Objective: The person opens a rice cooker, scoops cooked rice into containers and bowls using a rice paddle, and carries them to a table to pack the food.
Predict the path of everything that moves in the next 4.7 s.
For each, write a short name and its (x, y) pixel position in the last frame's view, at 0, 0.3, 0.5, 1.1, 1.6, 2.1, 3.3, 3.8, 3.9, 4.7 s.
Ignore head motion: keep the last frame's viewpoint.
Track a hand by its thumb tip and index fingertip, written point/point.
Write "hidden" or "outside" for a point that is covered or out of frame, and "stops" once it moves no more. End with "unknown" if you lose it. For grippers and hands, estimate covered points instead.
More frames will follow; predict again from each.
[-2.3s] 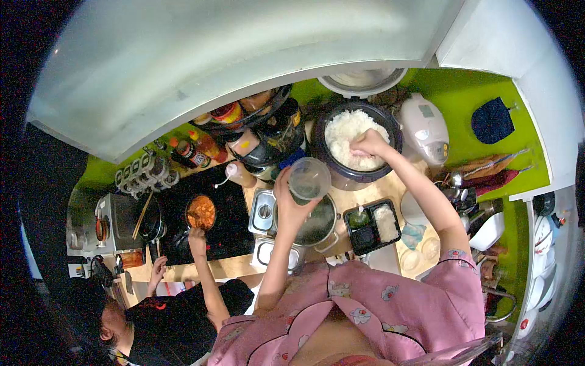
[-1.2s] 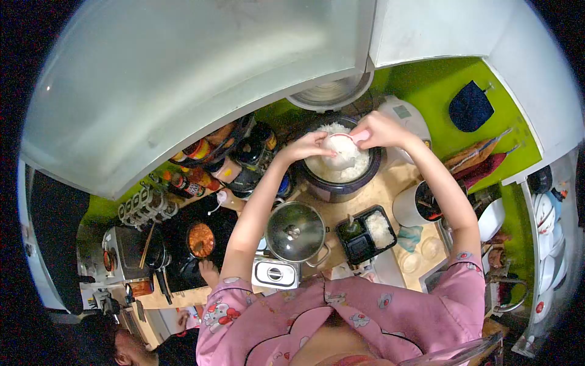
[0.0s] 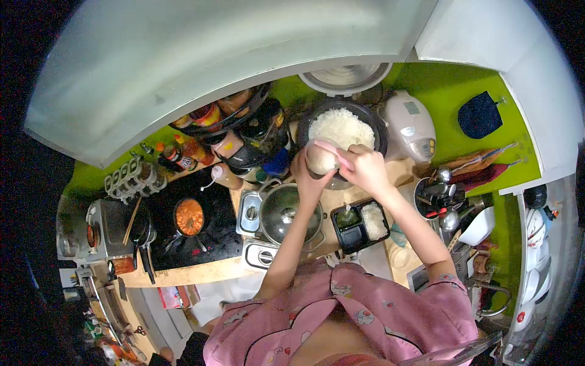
pink rice paddle: (336, 154) (337, 147) (332, 157) (328, 164) (326, 149) (345, 131) (339, 142) (338, 148) (343, 146) (329, 157)
left hand: (331, 171)/(305, 149) (329, 172)/(302, 149) (327, 174)/(300, 153) (326, 171)/(298, 152) (325, 170)/(299, 148) (333, 169)/(294, 143) (325, 171)/(284, 142) (332, 168)/(284, 140) (331, 168)/(280, 141) (327, 170)/(277, 144)
right hand: (344, 164)/(339, 151) (348, 159)/(341, 144) (348, 169)/(337, 154) (337, 174)/(328, 162) (336, 163)/(330, 148) (356, 146)/(352, 130) (344, 139)/(348, 144) (350, 162)/(346, 148) (355, 161)/(351, 146) (340, 167)/(337, 152)

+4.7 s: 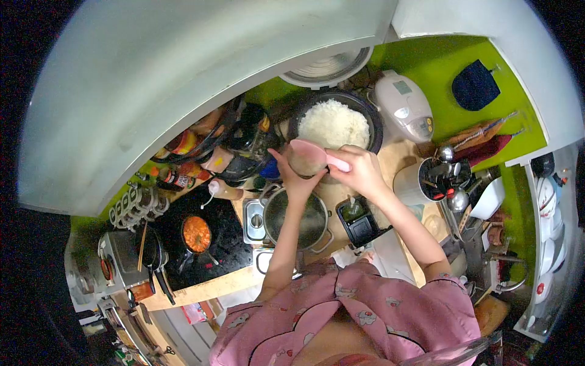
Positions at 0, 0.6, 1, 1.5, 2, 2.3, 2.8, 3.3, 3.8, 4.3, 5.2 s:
pink rice paddle: (321, 157) (440, 168) (476, 295) (457, 348) (459, 338) (457, 330) (430, 261) (323, 111) (337, 123) (334, 136) (353, 119)
clear round plastic container: (305, 160) (323, 177) (407, 251) (428, 282) (427, 282) (427, 282) hidden hidden hidden hidden hidden
clear round plastic container: (413, 242) (413, 242) (413, 242) (413, 242) (413, 242) (413, 241) (372, 239) (286, 180) (276, 186) (283, 179) (296, 142)
left hand: (323, 169)/(266, 151) (335, 187)/(296, 160) (408, 264)/(401, 236) (425, 291)/(428, 273) (419, 276)/(411, 264) (406, 246)/(402, 248) (359, 250)/(357, 257) (268, 194)/(270, 203) (260, 199)/(261, 209) (266, 192)/(268, 201) (281, 143)/(277, 152)
right hand: (334, 166)/(328, 150) (439, 192)/(451, 172) (470, 306)/(478, 301) (451, 355)/(458, 351) (454, 345)/(461, 341) (452, 337)/(458, 334) (429, 275)/(433, 263) (335, 119)/(331, 113) (345, 127)/(345, 120) (328, 137)/(330, 139) (360, 114)/(353, 111)

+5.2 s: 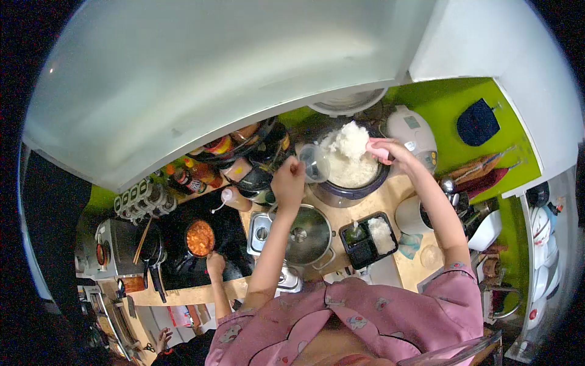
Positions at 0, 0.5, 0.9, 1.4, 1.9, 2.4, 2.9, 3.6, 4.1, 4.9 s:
pink rice paddle: (366, 148) (360, 152) (329, 156) (325, 167) (329, 159) (340, 161) (339, 157) (329, 178) (326, 179) (328, 171)
clear round plastic container: (314, 164) (340, 158) (323, 165) (318, 171) (325, 168) (325, 173) (318, 175) (316, 176) (315, 175) (318, 170)
left hand: (301, 163)/(296, 170) (323, 159)/(317, 164) (308, 167)/(309, 174) (328, 190)/(288, 156) (332, 185)/(293, 158) (336, 185)/(284, 171) (329, 187)/(277, 174) (331, 186)/(281, 167) (330, 182)/(280, 166) (293, 206)/(281, 168)
right hand: (372, 145)/(366, 141) (366, 158)/(359, 147) (340, 169)/(339, 163) (333, 177)/(336, 177) (348, 166)/(335, 161) (348, 175)/(342, 158) (354, 174)/(346, 155) (341, 188)/(332, 175) (338, 190)/(328, 176) (341, 182)/(334, 168)

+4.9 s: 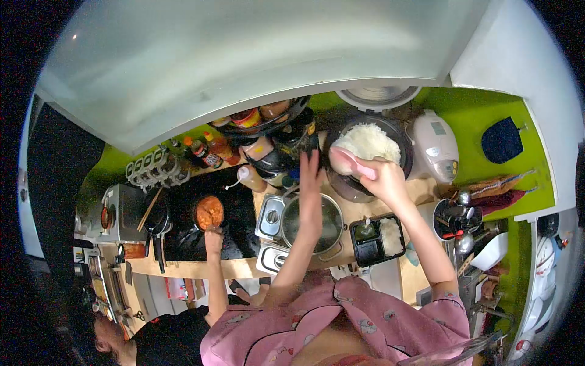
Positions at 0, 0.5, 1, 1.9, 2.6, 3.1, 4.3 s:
pink rice paddle: (352, 163) (364, 162) (362, 162) (370, 160) (351, 176) (382, 142) (398, 156)
clear round plastic container: (342, 160) (353, 159) (352, 160) (353, 161) (339, 174) (337, 174) (357, 163)
left hand: (314, 193)/(305, 152) (278, 286)/(399, 280) (322, 208)/(343, 180) (362, 177)/(323, 140) (349, 192)/(303, 158) (345, 191)/(309, 158) (365, 178)/(323, 143)
right hand: (363, 177)/(358, 160) (374, 174)/(371, 156) (373, 174)/(370, 158) (379, 175)/(376, 157) (367, 190)/(355, 177) (388, 151)/(387, 142) (403, 168)/(404, 152)

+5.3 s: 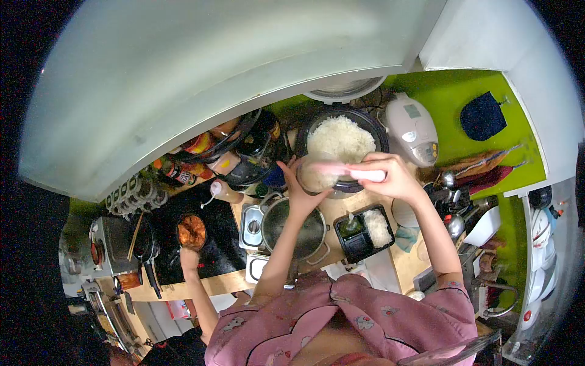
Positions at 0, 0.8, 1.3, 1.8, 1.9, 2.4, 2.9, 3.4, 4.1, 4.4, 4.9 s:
pink rice paddle: (344, 171) (327, 172) (335, 168) (343, 169) (367, 166) (461, 273) (456, 351) (451, 353) (436, 270) (382, 141) (358, 151)
clear round plastic container: (317, 173) (314, 177) (317, 171) (317, 170) (317, 172) (363, 240) (411, 275) stops
clear round plastic container: hidden (426, 250) (426, 250) (426, 250) (426, 250) (426, 250) (426, 250) (427, 251) (383, 255) (295, 228) (277, 218)
left hand: (330, 189)/(275, 162) (330, 187)/(273, 166) (331, 186)/(283, 158) (330, 186)/(285, 153) (330, 186)/(284, 153) (369, 257)/(352, 223) (413, 289)/(415, 267) (429, 252)/(430, 238) (377, 258)/(370, 263) (279, 240)/(278, 249) (264, 234)/(262, 244)
right hand: (365, 184)/(351, 166) (337, 187)/(333, 167) (346, 184)/(341, 166) (352, 185)/(348, 169) (372, 185)/(373, 168) (452, 288)/(466, 279) (444, 359)/(455, 356) (442, 360)/(451, 357) (432, 285)/(441, 274) (387, 155)/(385, 141) (361, 158)/(366, 152)

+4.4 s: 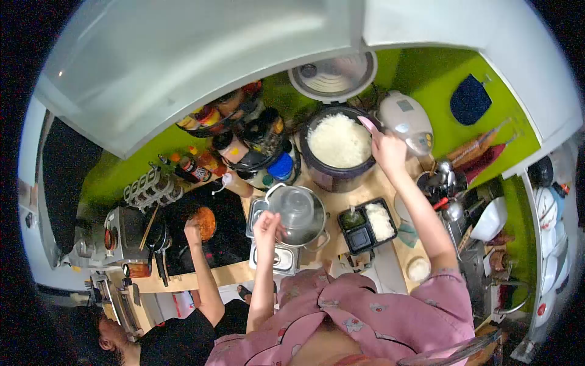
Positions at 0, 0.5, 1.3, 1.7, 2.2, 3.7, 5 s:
pink rice paddle: (370, 127) (353, 141) (339, 146) (340, 143) (366, 133) (316, 141) (325, 144)
clear round plastic container: (293, 208) (278, 200) (273, 183) (295, 152) (331, 124) (315, 146) (314, 153)
left hand: (276, 214)/(276, 223) (264, 210)/(262, 220) (258, 191)/(258, 200) (280, 153)/(277, 163) (321, 115)/(315, 118) (319, 164)/(294, 133) (326, 160)/(275, 147)
right hand: (375, 140)/(372, 127) (356, 147)/(360, 142) (330, 140)/(333, 145) (333, 136)/(333, 140) (372, 127)/(368, 128) (325, 145)/(323, 143) (332, 150)/(335, 147)

